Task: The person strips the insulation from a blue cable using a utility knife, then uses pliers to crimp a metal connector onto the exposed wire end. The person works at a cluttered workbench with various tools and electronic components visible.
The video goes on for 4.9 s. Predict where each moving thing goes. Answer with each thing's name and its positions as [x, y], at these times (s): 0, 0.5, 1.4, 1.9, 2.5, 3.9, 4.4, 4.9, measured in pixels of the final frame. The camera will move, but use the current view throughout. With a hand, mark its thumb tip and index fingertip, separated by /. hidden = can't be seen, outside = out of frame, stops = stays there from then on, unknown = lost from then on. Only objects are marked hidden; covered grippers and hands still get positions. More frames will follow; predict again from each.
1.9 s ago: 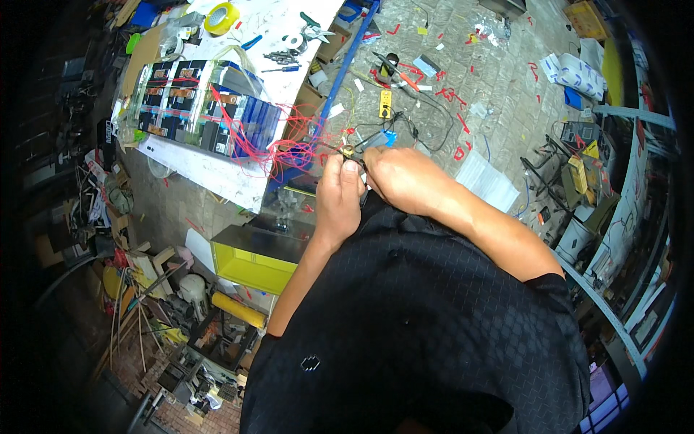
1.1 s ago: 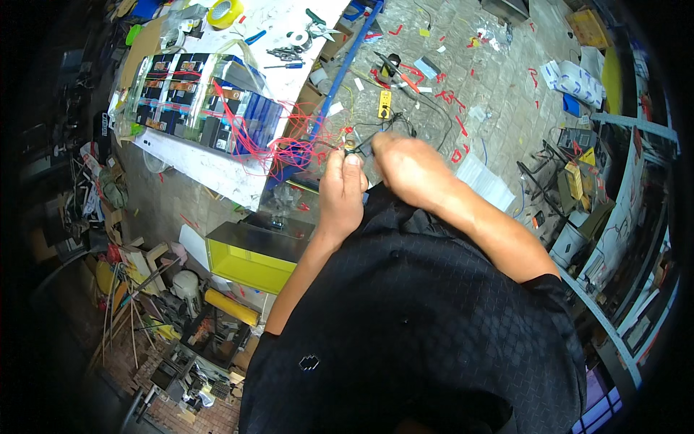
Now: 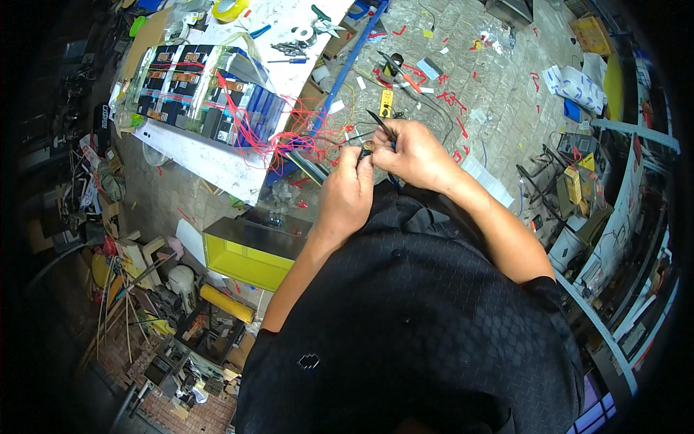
blue and black utility knife: [390, 139] [419, 166] [492, 157] [464, 150] [336, 133] outside [391, 118] [469, 127]
yellow and red circuit board with blue and black cables: [308, 167] [298, 166] [324, 201] [262, 228] [259, 234] [270, 198] [306, 130] [350, 113]
left hand: [369, 161]/[363, 153] [356, 156]/[353, 157] [298, 177]/[308, 177] [230, 206]/[236, 204] [229, 205]/[236, 202] [316, 198]/[321, 198] [348, 152]/[357, 156] [443, 151]/[434, 159]
right hand: [376, 156]/[384, 150] [406, 177]/[405, 177] [491, 118]/[494, 132] [446, 121]/[451, 129] [304, 113]/[311, 118] [297, 9]/outside [365, 107]/[371, 116] [443, 138]/[453, 140]

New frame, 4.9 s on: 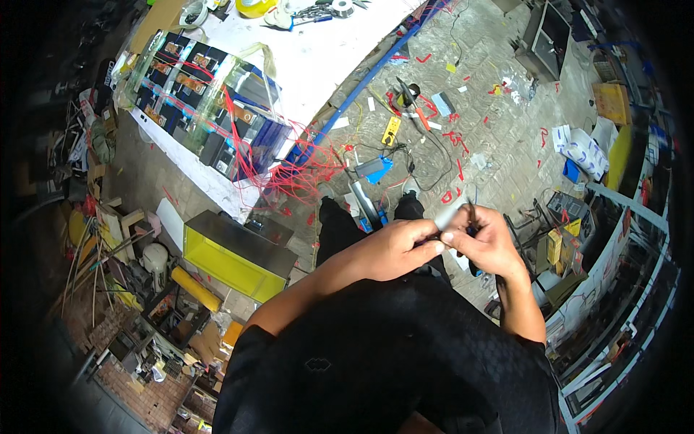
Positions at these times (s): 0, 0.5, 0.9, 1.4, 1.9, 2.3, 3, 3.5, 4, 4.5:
blue and black utility knife: [473, 230] [545, 291] [582, 321] [590, 239] [394, 83] [370, 85] [389, 88] [378, 27] [372, 16] [372, 16]
yellow and red circuit board with blue and black cables: [363, 203] [426, 205] [497, 232] [474, 32] outside [295, 20] stops
left hand: [441, 248]/[430, 249] [469, 295]/[486, 232] [423, 172]/[440, 148] outside/[411, 16] outside [278, 14]/[264, 19] [339, 45]/[338, 41] [339, 47]/[335, 43] [348, 60]/[337, 41] [321, 72]/[327, 57]
right hand: [444, 236]/[453, 237] [559, 245]/[551, 255] [646, 239]/[627, 250] [642, 163]/[626, 179] [396, 35]/[390, 41] [360, 55]/[355, 59] [375, 54]/[378, 63] [378, 0]/[388, 3] [367, 51]/[373, 47] [356, 61]/[358, 60]

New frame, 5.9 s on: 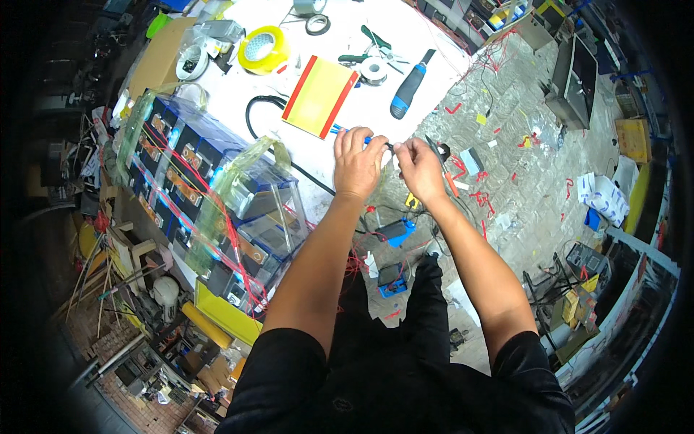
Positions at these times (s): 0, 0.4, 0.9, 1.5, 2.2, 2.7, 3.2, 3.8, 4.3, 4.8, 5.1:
yellow and red circuit board with blue and black cables: [320, 97] [319, 98] [321, 104] [325, 118] [327, 121] [328, 127] [331, 123] stops
bunch of metal drill bits: hidden hidden hidden [337, 76] [337, 76] [337, 76] [337, 76] [337, 76] [337, 76] [335, 70] [339, 61]
left hand: [384, 150]/[384, 140] [383, 149]/[382, 141] [385, 151]/[382, 141] [386, 155]/[376, 148] [382, 153]/[373, 150] [384, 152]/[373, 150] [385, 154]/[377, 148] stops
right hand: [395, 148]/[403, 152] [400, 148]/[396, 150] [397, 147]/[396, 154] [396, 148]/[392, 162] [383, 142]/[385, 157] [386, 145]/[388, 157] [415, 107]/[425, 112] [389, 74]/[392, 57] [350, 69]/[348, 68] [347, 72]/[352, 69] [350, 56]/[352, 58]

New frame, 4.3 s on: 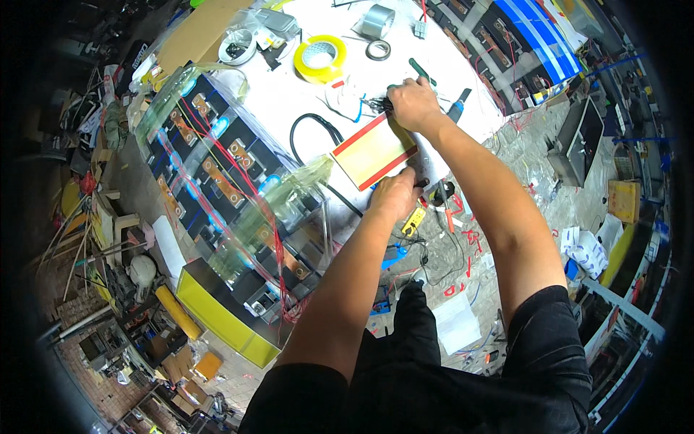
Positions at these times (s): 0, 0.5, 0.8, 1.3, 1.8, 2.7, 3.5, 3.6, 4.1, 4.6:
bunch of metal drill bits: [382, 104] [386, 98] [398, 94] [445, 199] [430, 187] [449, 179] [454, 180] [455, 179] [427, 181] [461, 206]
right hand: [402, 102]/[398, 100] [397, 104]/[401, 101] [411, 93]/[409, 94] [457, 202]/[444, 198] [429, 197]/[440, 189] [445, 188]/[458, 181] [448, 191]/[465, 180] [448, 191]/[465, 180] [426, 195]/[437, 186] [458, 219]/[468, 211]

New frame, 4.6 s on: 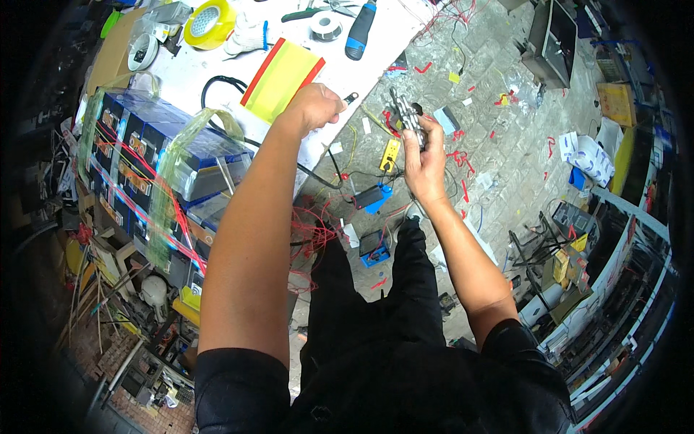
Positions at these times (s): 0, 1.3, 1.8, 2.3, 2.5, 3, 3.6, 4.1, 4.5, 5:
bunch of metal drill bits: [408, 116] [418, 95] [442, 226] [432, 226] [431, 225] [404, 149] [376, 89] [367, 92] [380, 91] [426, 149]
left hand: [344, 105]/[338, 108] [342, 107]/[335, 108] [346, 115]/[343, 113] [348, 126]/[348, 113] [347, 118]/[342, 113] [343, 106]/[327, 117] stops
right hand: [406, 131]/[419, 119] [417, 118]/[426, 107] [443, 240]/[446, 235] [434, 241]/[439, 234] [433, 241]/[437, 235] [407, 163]/[413, 153] [364, 107]/[378, 93] [364, 105]/[378, 91] [373, 106]/[390, 92] [428, 168]/[435, 158]

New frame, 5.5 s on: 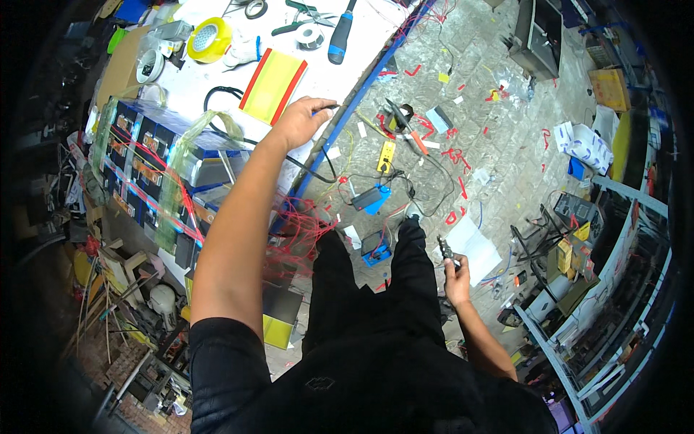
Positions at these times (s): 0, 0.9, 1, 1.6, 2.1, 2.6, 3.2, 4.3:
bunch of metal drill bits: [448, 253] [437, 240] [437, 238] [429, 183] [343, 48] hidden hidden hidden
left hand: [330, 114]/[332, 104] [327, 113]/[322, 100] [327, 112]/[321, 101] [325, 118]/[318, 100] [332, 121]/[327, 100] [338, 120]/[329, 99] [330, 120]/[317, 97] [322, 240]/[300, 229]
right hand: [446, 261]/[449, 260] [437, 250]/[439, 249] [437, 249]/[439, 248] [430, 194]/[434, 190] [341, 56]/[355, 47] [318, 15]/outside [455, 286]/[454, 290] [465, 291]/[462, 294]

